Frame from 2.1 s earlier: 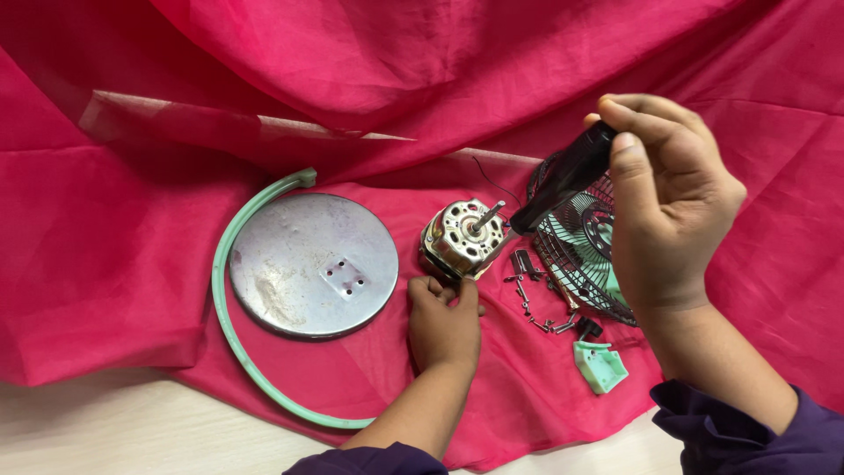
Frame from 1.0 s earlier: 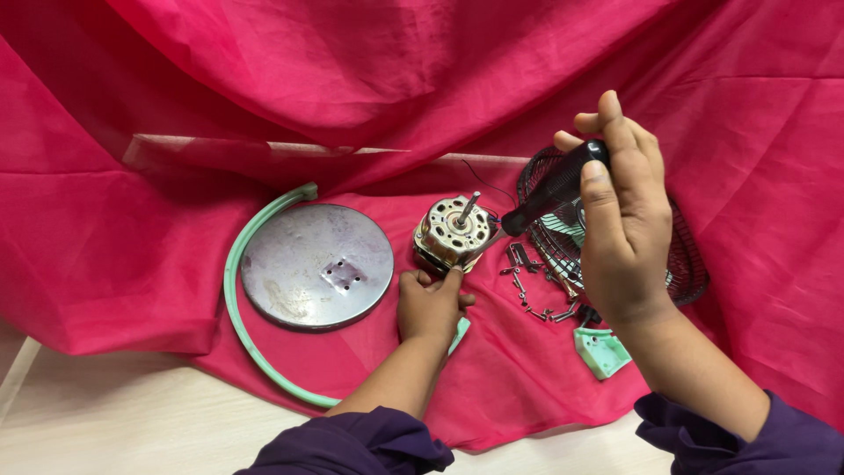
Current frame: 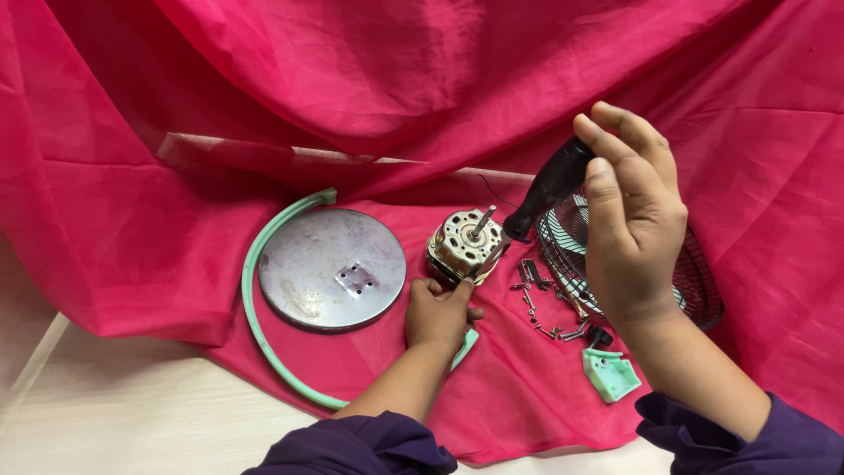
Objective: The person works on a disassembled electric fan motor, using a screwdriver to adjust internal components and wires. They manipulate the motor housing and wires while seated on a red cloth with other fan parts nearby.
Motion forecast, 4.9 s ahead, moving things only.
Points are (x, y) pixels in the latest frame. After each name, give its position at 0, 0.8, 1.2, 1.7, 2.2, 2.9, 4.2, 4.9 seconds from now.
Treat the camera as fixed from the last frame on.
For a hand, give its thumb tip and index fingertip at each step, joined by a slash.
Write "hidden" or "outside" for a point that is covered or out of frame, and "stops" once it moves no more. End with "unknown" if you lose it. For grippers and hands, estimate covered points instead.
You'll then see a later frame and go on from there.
black-handled screwdriver: (537, 201) (543, 208) (537, 205) (532, 206) (535, 203) (536, 210) (557, 219) (555, 215)
right hand: (594, 160)/(582, 123) (565, 153)/(590, 143) (571, 157)/(581, 138) (570, 163)/(574, 139) (581, 169)/(590, 145) (558, 172)/(575, 147) (610, 164)/(617, 160) (610, 168)/(609, 152)

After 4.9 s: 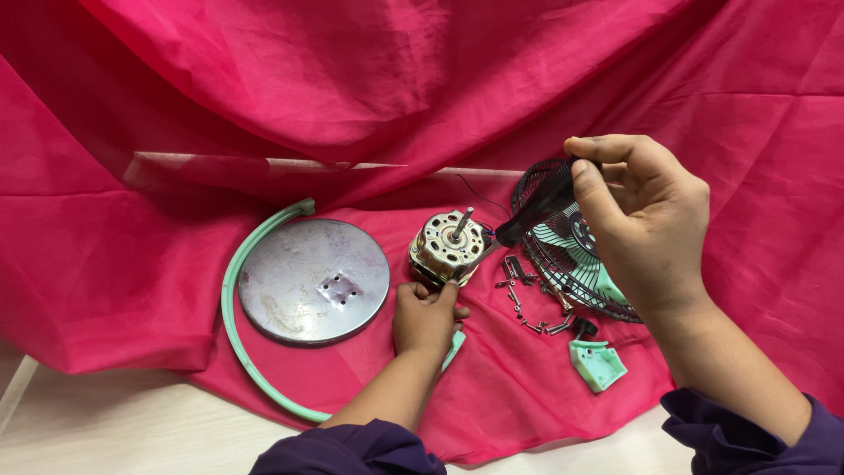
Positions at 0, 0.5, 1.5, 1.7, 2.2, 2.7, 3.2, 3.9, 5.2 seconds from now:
black-handled screwdriver: (529, 214) (526, 216) (529, 211) (512, 195) (509, 199) (518, 197) (524, 195) (538, 220) (531, 208)
left hand: (454, 283)/(430, 289) (453, 285)/(429, 291) (453, 282)/(431, 289) (453, 282)/(430, 288) (455, 281)/(432, 286) (454, 279)/(431, 286) (456, 279)/(433, 285) (463, 283)/(441, 285) (464, 283)/(447, 285)
right hand: (578, 165)/(577, 148) (577, 172)/(568, 123) (555, 168)/(566, 145) (548, 180)/(544, 137) (548, 169)/(541, 136) (565, 158)/(558, 139) (567, 172)/(558, 130) (556, 196)/(566, 159) (568, 179)/(573, 134)

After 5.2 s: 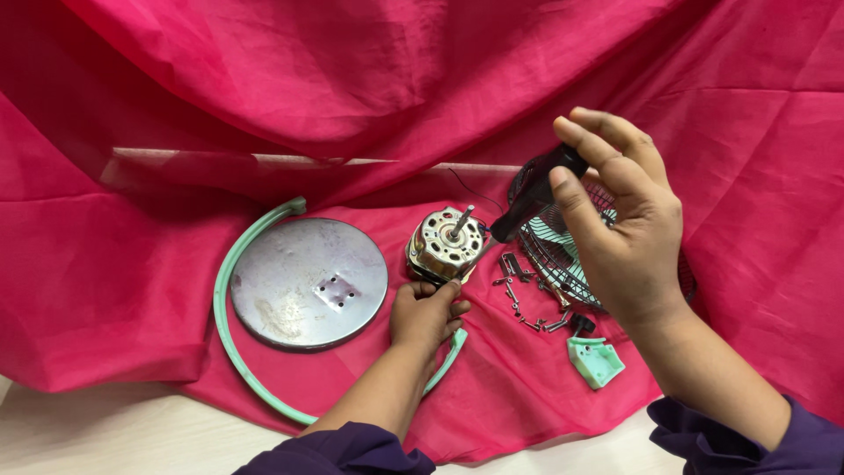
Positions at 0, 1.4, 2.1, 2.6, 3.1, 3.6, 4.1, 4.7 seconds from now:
black-handled screwdriver: (524, 207) (523, 211) (523, 211) (533, 222) (517, 225) (511, 212) (508, 203) (520, 215)
right hand: (560, 178)/(565, 132) (566, 175)/(568, 150) (582, 161)/(595, 160) (577, 168)/(606, 174) (549, 182)/(586, 167) (543, 175)/(568, 145) (538, 158)/(556, 140) (543, 179)/(565, 154)

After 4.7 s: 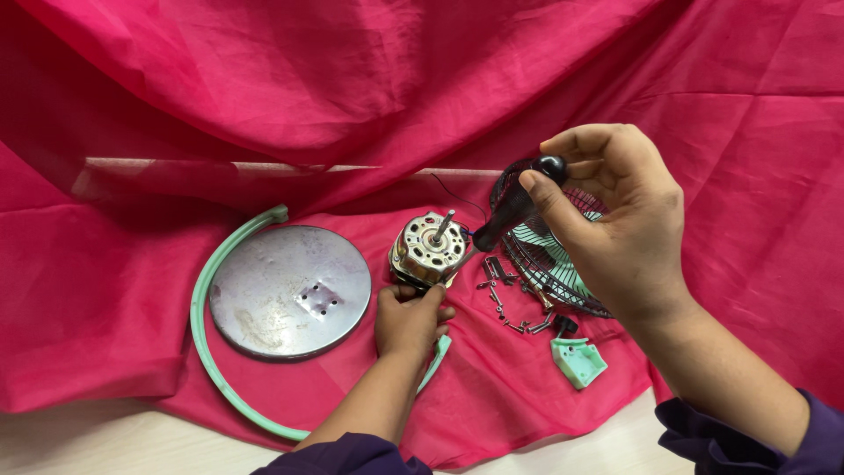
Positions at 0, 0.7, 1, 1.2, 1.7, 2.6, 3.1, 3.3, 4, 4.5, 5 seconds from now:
right hand: (528, 180)/(549, 155) (543, 174)/(548, 155) (563, 176)/(543, 155) (558, 193)/(554, 124) (526, 182)/(520, 139) (514, 180)/(520, 138) (529, 182)/(520, 130) (499, 189)/(510, 149) (495, 196)/(502, 146) (524, 184)/(516, 138) (527, 189)/(533, 150)

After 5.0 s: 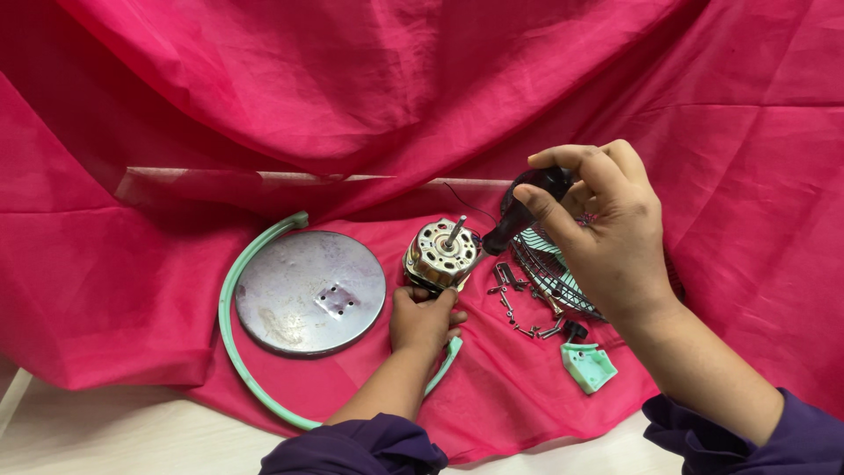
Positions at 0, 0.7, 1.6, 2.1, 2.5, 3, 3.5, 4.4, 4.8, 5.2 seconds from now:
black-handled screwdriver: (514, 220) (516, 216) (505, 224) (495, 215) (500, 212) (516, 229) (532, 238) (498, 224) (492, 223) (494, 231)
left hand: (454, 291)/(428, 291) (450, 291)/(423, 291) (449, 289)/(423, 289) (449, 287)/(423, 288) (447, 288)/(415, 287) (448, 300)/(393, 259) (459, 265)/(469, 239) (441, 281)/(468, 242) (445, 279)/(463, 242) (449, 275)/(464, 242)
right hand: (532, 196)/(538, 159) (553, 175)/(545, 138) (527, 174)/(534, 164) (519, 178)/(514, 145) (539, 175)/(525, 146) (538, 189)/(537, 179) (571, 213)/(568, 178) (512, 189)/(518, 141) (523, 199)/(509, 148) (502, 187)/(514, 165)

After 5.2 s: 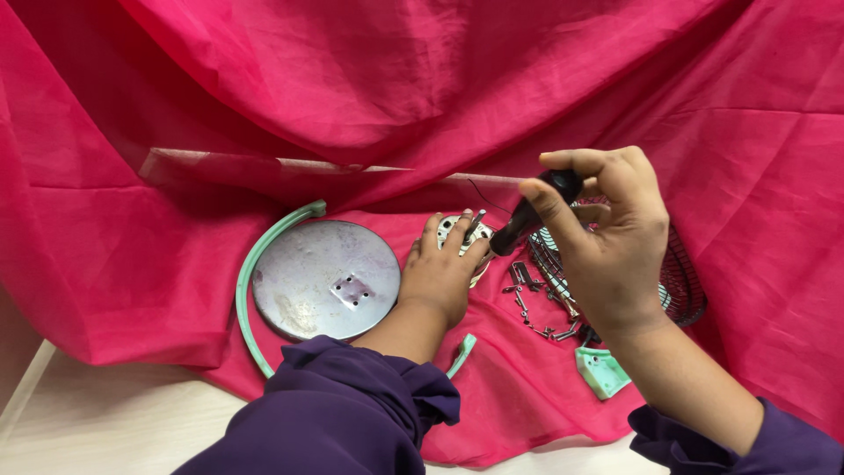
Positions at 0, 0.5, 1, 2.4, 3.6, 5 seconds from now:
left hand: (470, 272)/(486, 240) (462, 291)/(490, 242) (454, 287)/(484, 247) (457, 286)/(486, 239) (456, 298)/(487, 244) (451, 296)/(483, 243)
right hand: (532, 179)/(544, 157) (530, 184)/(549, 175) (525, 185)/(546, 175) (525, 195)/(553, 174) (523, 195)/(552, 172) (530, 200)/(558, 178)

